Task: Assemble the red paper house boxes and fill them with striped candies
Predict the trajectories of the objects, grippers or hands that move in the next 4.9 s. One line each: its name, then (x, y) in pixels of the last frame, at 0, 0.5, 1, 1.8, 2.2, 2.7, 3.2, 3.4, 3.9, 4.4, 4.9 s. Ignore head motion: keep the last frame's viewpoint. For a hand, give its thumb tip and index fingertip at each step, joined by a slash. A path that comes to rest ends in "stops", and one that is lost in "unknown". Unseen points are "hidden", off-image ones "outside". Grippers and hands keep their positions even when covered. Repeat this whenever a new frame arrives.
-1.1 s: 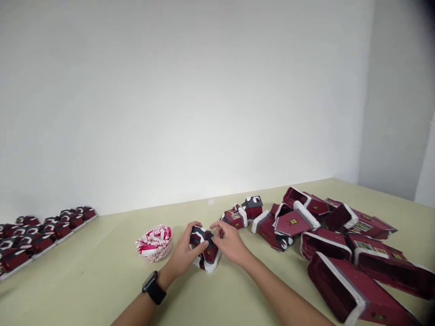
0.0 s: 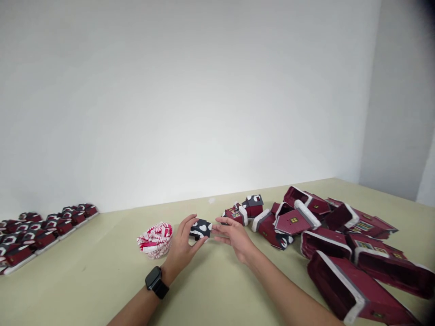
left hand: (203, 236)/(198, 220) (204, 236)/(202, 222) (205, 238)/(204, 224) (205, 239)/(205, 222) (206, 238)/(204, 217) (209, 243)/(199, 213) (210, 245)/(196, 215) stops
right hand: (216, 225)/(216, 221) (216, 225)/(219, 221) (212, 228)/(216, 222) (207, 232)/(215, 239) (207, 231)/(216, 242) (208, 232)/(217, 238) (219, 222)/(221, 233) (223, 222)/(223, 235) (222, 224)/(222, 230) (224, 231)/(211, 226) (221, 231)/(212, 221)

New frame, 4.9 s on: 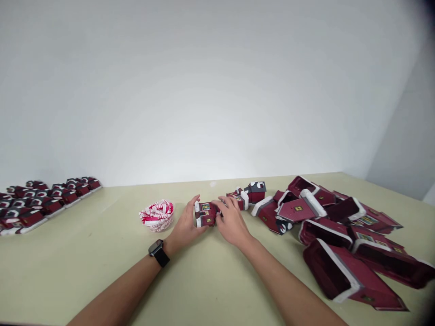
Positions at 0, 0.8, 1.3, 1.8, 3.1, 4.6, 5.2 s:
right hand: (222, 212)/(213, 202) (226, 218)/(215, 199) (228, 216)/(216, 197) (226, 220)/(213, 206) (229, 219)/(217, 202) (224, 227)/(213, 207) (225, 226)/(214, 206)

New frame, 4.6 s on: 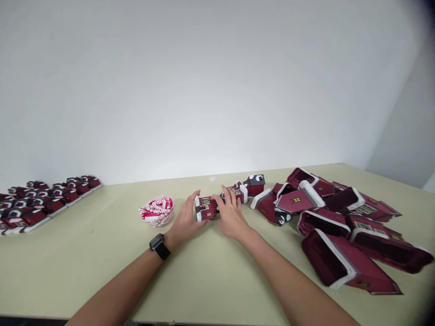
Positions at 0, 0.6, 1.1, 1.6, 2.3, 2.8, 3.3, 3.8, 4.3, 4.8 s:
red paper house box with dark snowy roof: (207, 208) (206, 209) (203, 204) (215, 204) (214, 206) (210, 207) (201, 215) (197, 218) (203, 219) (204, 217)
red and white striped candy: hidden hidden hidden hidden hidden (198, 207) (196, 214) (195, 215) (198, 219) hidden
left hand: (208, 219)/(199, 192) (208, 219)/(199, 192) (200, 205)/(193, 194) (160, 192)/(160, 191) (158, 197)/(160, 198) (201, 207)/(198, 210) (198, 206)/(197, 215) (198, 209)/(193, 218) (200, 216)/(195, 220) (198, 205)/(192, 215)
right hand: (223, 220)/(212, 202) (223, 219)/(212, 200) (207, 204)/(222, 185) (211, 206)/(226, 182) (210, 209)/(225, 183) (211, 214)/(221, 183) (203, 222)/(213, 189) (203, 228)/(205, 193) (207, 231)/(202, 195) (202, 225)/(207, 195)

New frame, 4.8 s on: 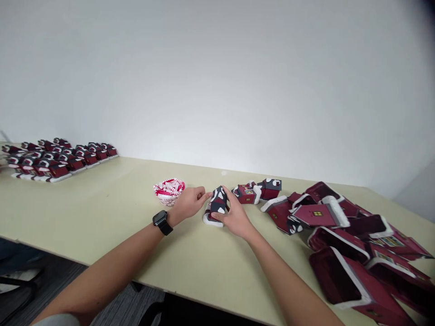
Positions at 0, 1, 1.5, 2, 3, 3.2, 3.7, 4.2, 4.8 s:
red paper house box with dark snowy roof: (217, 206) (205, 190) stops
red paper house box with dark snowy roof: (247, 193) (237, 219) (232, 209) (234, 201) (235, 209) (234, 212) (225, 210) (220, 209) (220, 209)
red and white striped candy: hidden hidden (179, 181) (202, 188) (215, 201) (214, 199) (216, 200) (220, 200) (220, 202)
left hand: (212, 194)/(204, 201) (175, 183)/(177, 187) (180, 176)/(179, 176) (202, 183)/(204, 184) (216, 202)/(216, 200) (217, 202)/(216, 199) (218, 202)/(217, 195) (213, 201)/(222, 196) (210, 200)/(221, 198)
right hand: (212, 213)/(220, 186) (227, 205)/(236, 189) (227, 210)/(231, 194) (229, 194)/(236, 186) (225, 208)/(234, 195) (225, 209)/(234, 194) (222, 210)/(222, 199) (219, 207)/(218, 198) (221, 206)/(219, 198)

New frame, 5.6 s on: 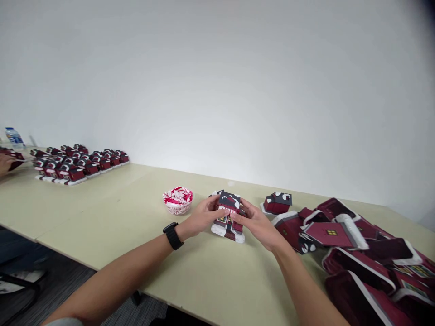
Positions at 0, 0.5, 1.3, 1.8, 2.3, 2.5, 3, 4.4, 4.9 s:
red paper house box with dark snowy roof: (220, 194) (218, 204) (212, 223) (167, 224) (132, 226) (128, 225) (63, 193) (39, 186) (39, 186)
red paper house box with dark snowy roof: (229, 216) (251, 207) (237, 228) (179, 245) (155, 242) (150, 237) (83, 199) (56, 189) (56, 189)
red paper house box with dark snowy roof: (292, 231) (292, 231) (292, 231) (292, 231) (292, 231) (292, 231) (292, 231) (295, 230) (246, 226)
red and white striped candy: (228, 213) (245, 199) hidden hidden hidden hidden hidden hidden hidden
red and white striped candy: hidden hidden hidden hidden hidden hidden hidden (176, 189) (194, 182)
left hand: (231, 211)/(231, 203) (218, 203)/(216, 186) (220, 218)/(218, 198) (182, 247)/(180, 224) (165, 258)/(158, 226) (158, 252)/(154, 226) (94, 205)/(73, 186) (178, 190)/(176, 192) (193, 175)/(193, 183)
right hand: (230, 213)/(227, 201) (244, 202)/(255, 199) (234, 240)/(233, 209) (198, 275)/(198, 222) (201, 256)/(199, 229) (200, 253)/(199, 229) (200, 253)/(198, 232) (270, 213)/(275, 202) (239, 231)/(243, 204)

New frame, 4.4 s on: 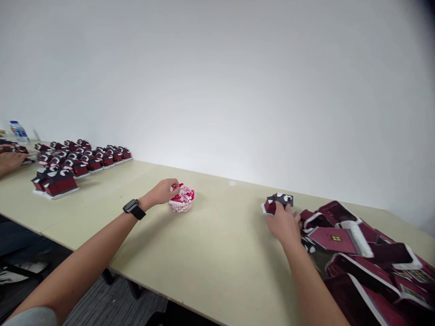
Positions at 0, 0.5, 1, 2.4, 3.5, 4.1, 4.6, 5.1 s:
red paper house box with dark snowy roof: (296, 231) (248, 226) (241, 220) (245, 206) (232, 214) stops
red and white striped candy: (179, 187) (197, 180) hidden (219, 207) (223, 210) (224, 211) (223, 211) (221, 212)
left hand: (181, 188)/(178, 190) (196, 174)/(196, 182) (219, 211)/(213, 219) (226, 206)/(221, 210) (226, 205)/(223, 210) (225, 207)/(223, 212) (226, 208)/(221, 215) (222, 215)/(218, 215)
right hand: (271, 213)/(276, 203) (241, 231)/(245, 204) (244, 224)/(239, 207) (245, 207)/(247, 197) (237, 226)/(236, 200) (238, 229)/(236, 200) (234, 229)/(233, 200) (229, 232)/(231, 199)

